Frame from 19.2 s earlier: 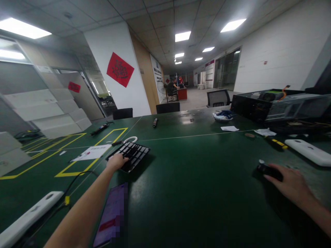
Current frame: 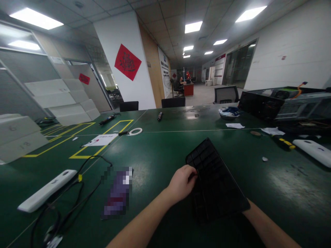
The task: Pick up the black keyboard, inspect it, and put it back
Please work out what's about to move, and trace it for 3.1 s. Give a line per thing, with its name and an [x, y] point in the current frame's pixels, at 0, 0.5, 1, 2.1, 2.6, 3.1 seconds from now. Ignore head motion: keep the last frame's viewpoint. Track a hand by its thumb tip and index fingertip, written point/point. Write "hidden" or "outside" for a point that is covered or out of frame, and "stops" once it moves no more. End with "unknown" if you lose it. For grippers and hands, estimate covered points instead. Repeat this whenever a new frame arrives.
black keyboard: [216, 181] [216, 181] [196, 161] [148, 148] stops
left hand: [195, 177]/[198, 177] [202, 182]/[198, 169] [185, 162]/[180, 158] [117, 154]/[119, 153] [121, 157]/[123, 156] [137, 141]/[138, 144]

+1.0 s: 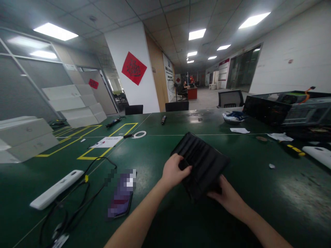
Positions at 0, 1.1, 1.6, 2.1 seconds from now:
black keyboard: [200, 165] [152, 150] stops
left hand: [189, 166]/[183, 162] [122, 156]/[124, 155] [125, 159]/[128, 158] [142, 143]/[142, 147]

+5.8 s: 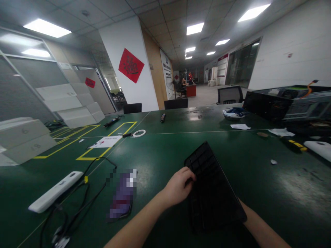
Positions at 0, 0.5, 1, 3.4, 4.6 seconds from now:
black keyboard: [213, 187] [213, 187] [198, 174] hidden [203, 176]
left hand: [190, 184]/[198, 184] [193, 183]/[192, 174] [184, 173]/[182, 164] unknown

